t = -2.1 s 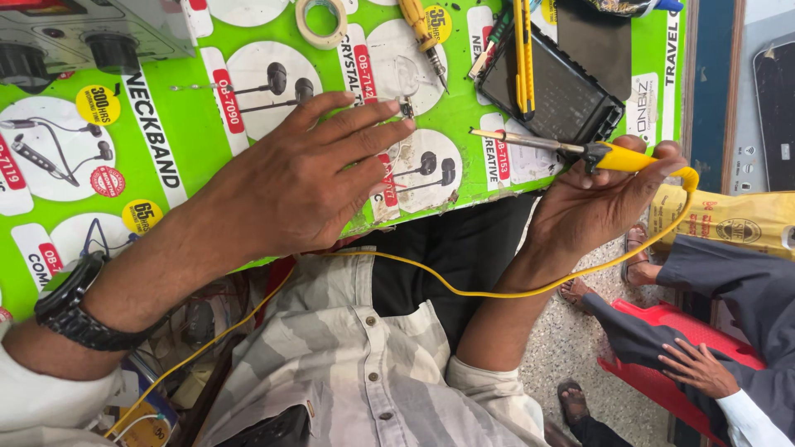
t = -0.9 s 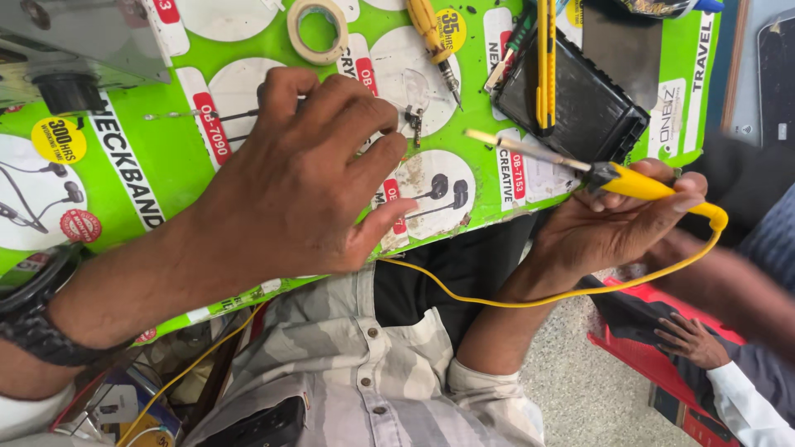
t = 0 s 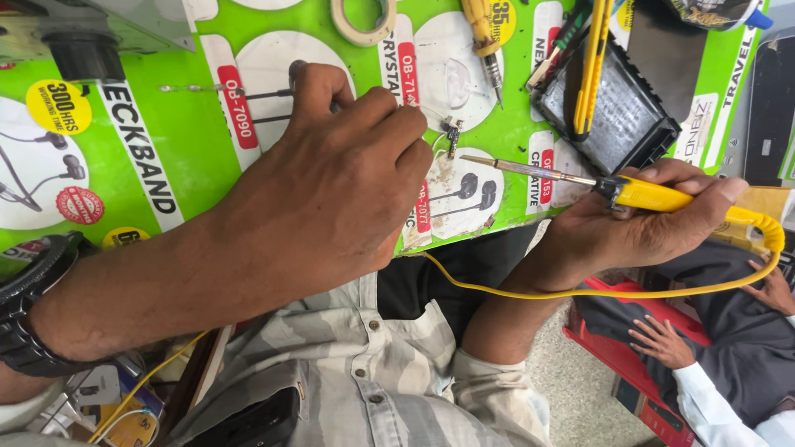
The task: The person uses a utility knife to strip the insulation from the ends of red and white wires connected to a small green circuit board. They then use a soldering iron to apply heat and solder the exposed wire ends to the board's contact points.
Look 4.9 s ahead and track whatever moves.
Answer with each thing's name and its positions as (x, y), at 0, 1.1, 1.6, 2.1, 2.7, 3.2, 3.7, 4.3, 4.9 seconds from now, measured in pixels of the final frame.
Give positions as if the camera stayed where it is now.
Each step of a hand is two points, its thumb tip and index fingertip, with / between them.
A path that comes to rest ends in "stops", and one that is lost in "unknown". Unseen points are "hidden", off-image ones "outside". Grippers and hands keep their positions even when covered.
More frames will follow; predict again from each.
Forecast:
yellow soldering iron: (617, 190) (604, 182) (607, 185) (606, 195) (719, 244) (666, 228) (650, 228) (627, 199) (617, 190)
left hand: (388, 207)/(393, 172) (410, 175)/(426, 152) (410, 170)/(431, 147) (412, 178)/(420, 167) (416, 177)/(419, 166) (418, 184)/(420, 169) (415, 175)/(423, 165) (412, 176)/(419, 165) (409, 177)/(419, 166)
right hand: (742, 198)/(684, 192) (721, 175)/(675, 183) (717, 187)/(669, 186) (712, 197)/(674, 198) (725, 219)/(724, 195) (698, 237)/(699, 215) (709, 238)/(676, 219) (698, 203)/(644, 185) (662, 195)/(652, 164)

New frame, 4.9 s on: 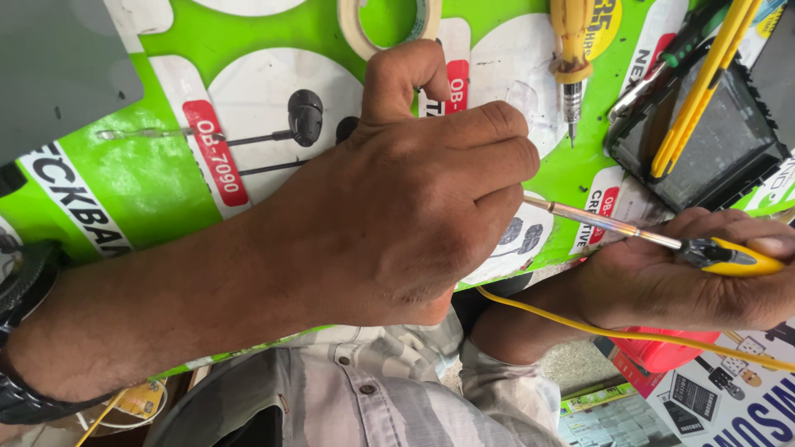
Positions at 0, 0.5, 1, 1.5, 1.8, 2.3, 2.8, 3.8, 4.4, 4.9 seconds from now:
yellow soldering iron: (708, 253) (702, 254) (700, 256) (697, 272) (692, 287) (690, 305) (690, 300) (715, 283) (695, 275) (690, 276)
left hand: (441, 228)/(460, 227) (443, 231)/(456, 228) (441, 234)/(455, 229) (445, 233)/(460, 228) (445, 231)/(457, 229) (449, 226)/(458, 235) (449, 224)/(456, 235) (453, 229)/(460, 238) (468, 221)/(473, 227) (467, 215)/(461, 234)
right hand: (775, 281)/(769, 231) (786, 282)/(735, 238) outside/(727, 252) (784, 295)/(750, 264) outside/(728, 294) outside/(744, 329) outside/(732, 321) outside/(764, 274) (766, 325)/outside (767, 307)/(754, 283)

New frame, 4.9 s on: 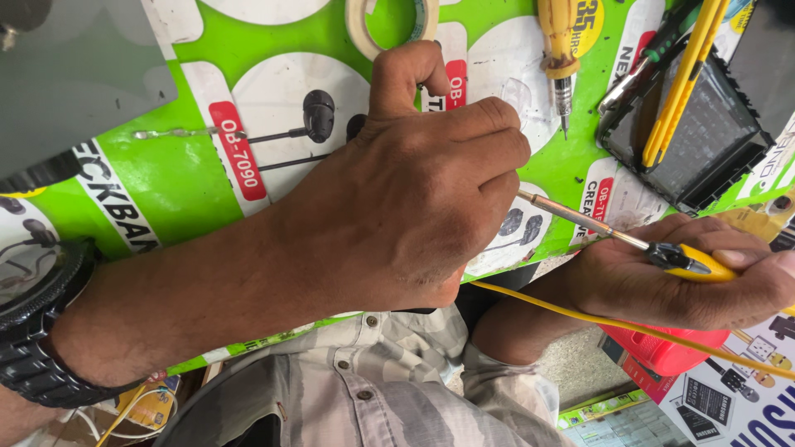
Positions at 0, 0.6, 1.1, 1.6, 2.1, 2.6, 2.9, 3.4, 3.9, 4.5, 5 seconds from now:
yellow soldering iron: (673, 257) (682, 301) (677, 313) (673, 319) (681, 310) (678, 313) (677, 309) outside (706, 255) (695, 257) (685, 251)
left hand: (464, 204)/(458, 221) (459, 211)/(457, 221) (468, 210)/(466, 223) (459, 212)/(467, 216) (458, 216)/(466, 221) (465, 211)/(475, 216) (466, 206)/(472, 218) (471, 216)/(471, 226) (475, 217)/(471, 224) (463, 222)/(472, 214) (464, 219)/(469, 214)
right hand: (743, 279)/(732, 260) outside/(742, 323) outside/(762, 342) outside/(779, 374) outside/(771, 346) outside/(763, 342) outside/(761, 349) outside outside/(738, 247) outside/(729, 252) outside/(718, 252)

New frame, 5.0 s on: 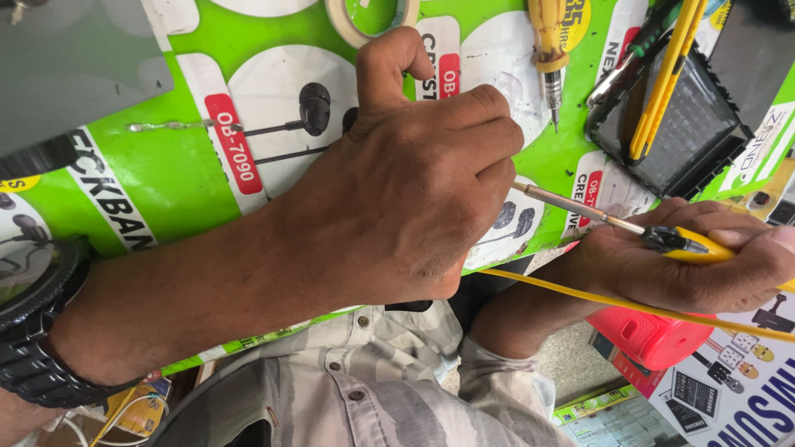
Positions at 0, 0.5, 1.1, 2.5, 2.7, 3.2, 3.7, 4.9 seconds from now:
yellow soldering iron: (671, 241) (668, 275) (678, 290) (668, 289) (668, 290) (673, 288) (691, 287) (724, 285)
left hand: (458, 213)/(463, 207) (464, 202)/(467, 200) (462, 200)/(463, 203) (456, 209)/(455, 219) (455, 206)/(456, 217) (457, 211)/(458, 218) (454, 212)/(457, 221) (448, 261)/(460, 240)
right hand: (776, 267)/(702, 241) (791, 309)/(737, 287) outside/(750, 301) outside/(744, 330) outside/(750, 330) outside/(755, 324) outside/(762, 312) (653, 359)/(659, 305)

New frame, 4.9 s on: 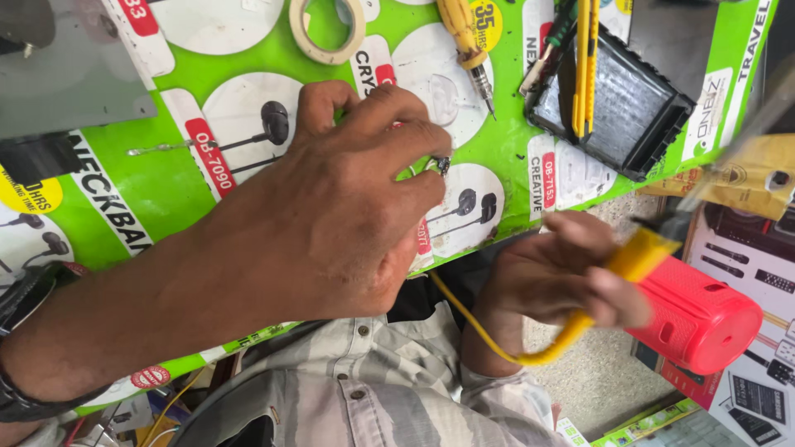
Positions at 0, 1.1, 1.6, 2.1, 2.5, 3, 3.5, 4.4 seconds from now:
yellow soldering iron: (658, 236) (664, 245) (635, 272) (618, 257) (618, 250) (614, 248) (617, 248) (711, 230)
left hand: (401, 235)/(408, 214) (365, 270)/(372, 247) (367, 263)/(358, 227) (410, 228)/(379, 218) (406, 230)/(372, 225) (406, 232)/(374, 233) stops
right hand: (605, 311)/(609, 265) (627, 311)/(683, 279) (700, 312)/(721, 262) (701, 308)/(659, 256) (707, 297)/(656, 249) (702, 289)/(654, 247) (709, 287)/(659, 251) (729, 273)/(704, 217)

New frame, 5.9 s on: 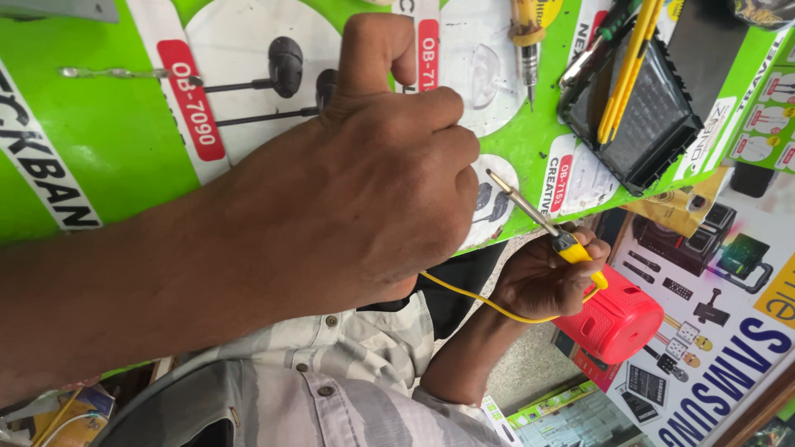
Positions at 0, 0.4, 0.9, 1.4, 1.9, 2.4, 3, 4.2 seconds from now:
left hand: (420, 223)/(390, 206) (409, 229)/(377, 206) (429, 225)/(374, 224) (428, 228)/(376, 224) (428, 225)/(369, 224) (428, 226)/(373, 228) (426, 214)/(385, 216) (413, 212)/(380, 216)
right hand: (592, 273)/(597, 249) (598, 265)/(599, 241) (606, 265)/(601, 241) (603, 264)/(595, 244) (607, 264)/(596, 245) (612, 266)/(605, 243) (606, 268)/(595, 246) (604, 257)/(583, 251)

